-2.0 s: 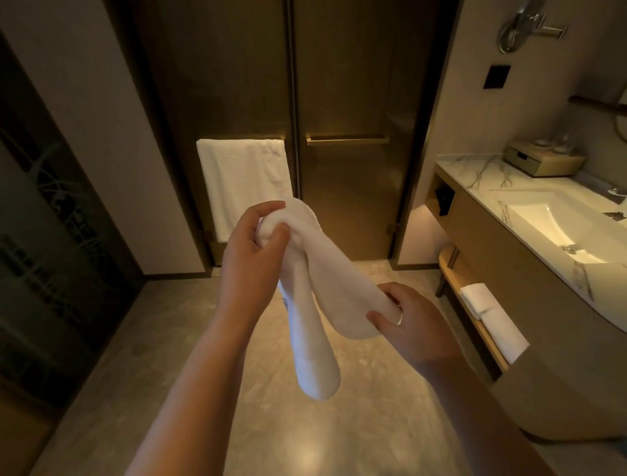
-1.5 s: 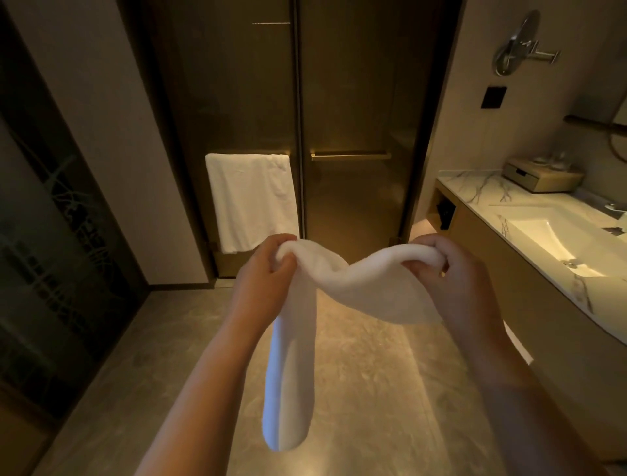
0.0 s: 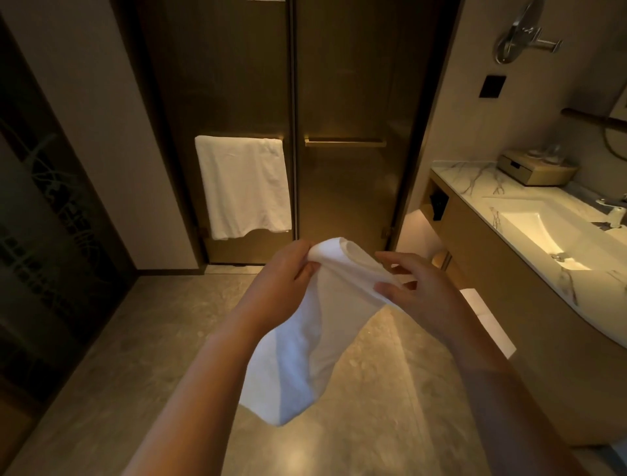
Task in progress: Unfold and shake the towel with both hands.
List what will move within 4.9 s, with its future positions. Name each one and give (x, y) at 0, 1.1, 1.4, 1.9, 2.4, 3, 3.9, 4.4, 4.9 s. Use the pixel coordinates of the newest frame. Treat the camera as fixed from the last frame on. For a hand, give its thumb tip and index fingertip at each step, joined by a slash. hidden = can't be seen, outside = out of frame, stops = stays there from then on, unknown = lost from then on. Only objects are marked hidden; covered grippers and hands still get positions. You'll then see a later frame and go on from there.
white towel: (313, 329) (325, 341) (330, 332) (288, 341) (273, 321) (257, 325) (248, 330) (242, 337) (250, 345)
left hand: (316, 260)/(321, 261) (324, 299)/(321, 293) (327, 309)/(323, 289) (312, 316)/(290, 275) (270, 281)/(275, 262) (258, 277)/(264, 259) (252, 274)/(265, 265) (241, 276)/(253, 268) (229, 280)/(243, 275)
right hand: (374, 282)/(375, 252) (326, 289)/(330, 289) (322, 281)/(326, 283) (309, 261)/(295, 271) (265, 282)/(262, 263) (256, 299)/(256, 260) (266, 295)/(273, 267) (260, 299)/(266, 295) (292, 297)/(296, 293)

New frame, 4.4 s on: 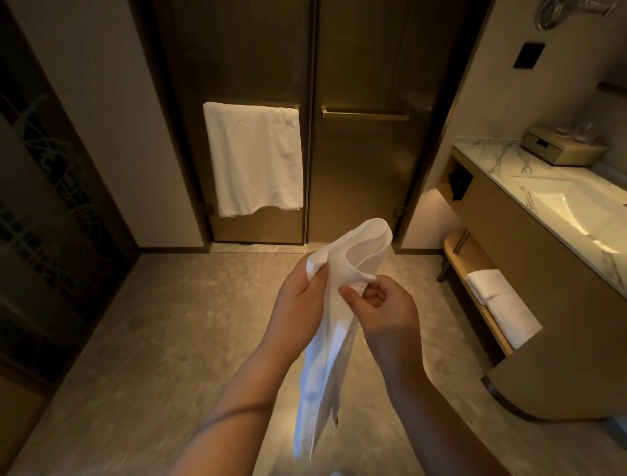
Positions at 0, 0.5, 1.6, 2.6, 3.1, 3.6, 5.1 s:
white towel: (333, 329) (341, 338) (390, 340) (357, 366) (355, 373) (366, 373) (363, 343)
left hand: (330, 258)/(347, 249) (312, 263)/(333, 257) (335, 279)/(332, 271) (367, 278)/(374, 284) (357, 281)/(369, 288) (353, 284)/(359, 284) (306, 278)/(310, 282)
right hand: (344, 285)/(350, 280) (379, 282)/(392, 279) (445, 280)/(460, 270) (371, 296)/(362, 280) (370, 299)/(371, 290) (405, 282)/(406, 275) (434, 269)/(433, 259)

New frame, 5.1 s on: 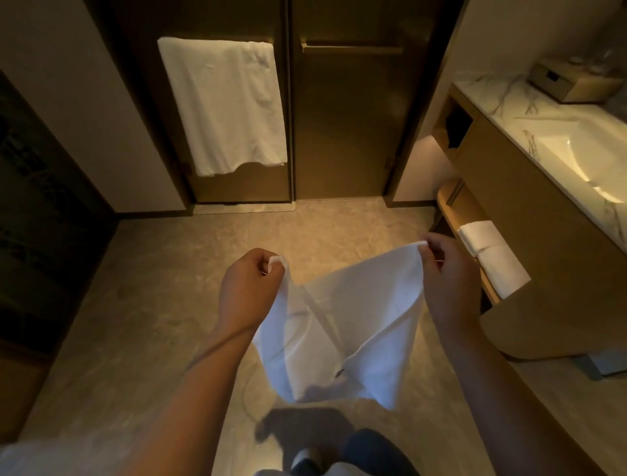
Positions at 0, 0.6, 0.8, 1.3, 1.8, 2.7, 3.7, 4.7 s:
white towel: (341, 329) (381, 258) (400, 234) (413, 207) (384, 183) (379, 153) (359, 136) (353, 158)
left hand: (276, 258)/(281, 263) (322, 213)/(324, 217) (334, 198)/(335, 201) (339, 186)/(338, 189) (325, 157)/(326, 159) (332, 134)/(330, 139) (321, 135)/(320, 138) (320, 141)/(319, 142)
right hand: (423, 243)/(422, 231) (447, 200)/(441, 197) (460, 182)/(455, 179) (472, 155)/(468, 154) (448, 128)/(447, 128) (420, 121)/(417, 124) (400, 118)/(397, 120) (382, 138)/(381, 138)

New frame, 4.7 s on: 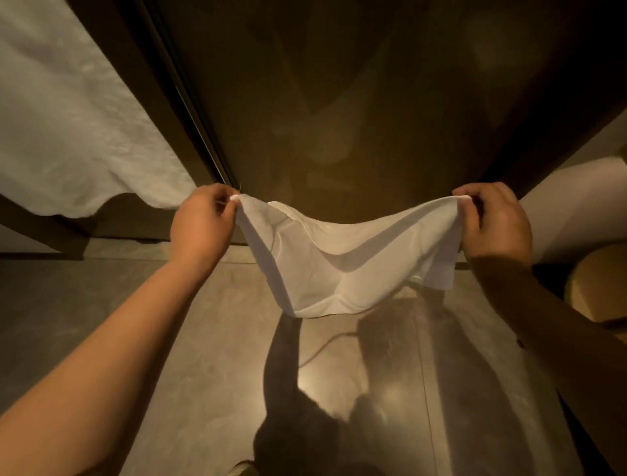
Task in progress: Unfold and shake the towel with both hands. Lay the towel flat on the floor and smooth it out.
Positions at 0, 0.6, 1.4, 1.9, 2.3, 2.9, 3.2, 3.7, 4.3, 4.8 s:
white towel: (345, 260) (335, 307) (332, 308) (335, 303) (334, 302) (330, 309) (329, 323) (329, 344) stops
left hand: (236, 193)/(236, 191) (288, 304)/(290, 304) (290, 348)/(287, 344) (307, 305)/(311, 287) (309, 297)/(310, 288) (311, 311)/(313, 306) (311, 336)/(312, 331) (312, 385)/(311, 379) (319, 365)/(321, 344) (310, 357)/(306, 338)
right hand: (462, 195)/(455, 192) (384, 313)/(382, 310) (376, 366)/(372, 364) (367, 333)/(373, 317) (377, 320)/(378, 313) (383, 321)/(383, 319) (384, 332)/(385, 329) (383, 362)/(382, 360) (363, 362)/(364, 344) (359, 355)/(357, 347)

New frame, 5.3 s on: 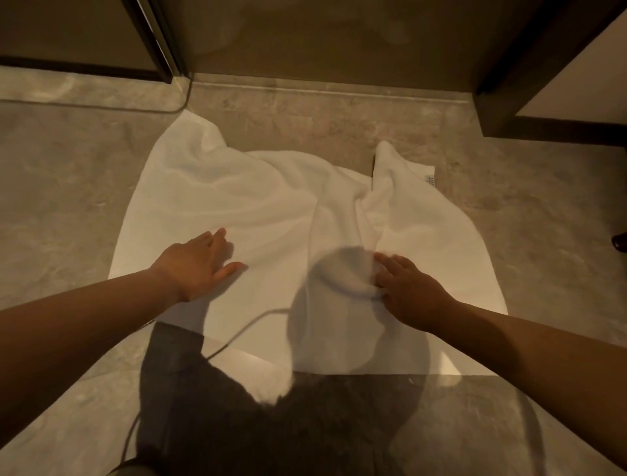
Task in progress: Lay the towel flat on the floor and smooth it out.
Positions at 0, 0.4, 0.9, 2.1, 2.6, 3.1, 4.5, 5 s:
white towel: (306, 260) (305, 262) (303, 260) (284, 288) (286, 289) (287, 288) (291, 305) (295, 299)
left hand: (242, 262)/(226, 230) (304, 263)/(310, 215) (326, 287)/(338, 221) (301, 329)/(312, 252) (335, 302)/(345, 242) (333, 310)/(340, 244) (293, 252)/(279, 222) (263, 200)/(270, 192)
right hand: (381, 290)/(372, 277) (376, 244)/(376, 216) (403, 211)/(394, 176) (401, 257)/(413, 214) (395, 230)/(410, 206) (397, 213)/(415, 199) (339, 256)/(348, 217) (375, 188)/(365, 187)

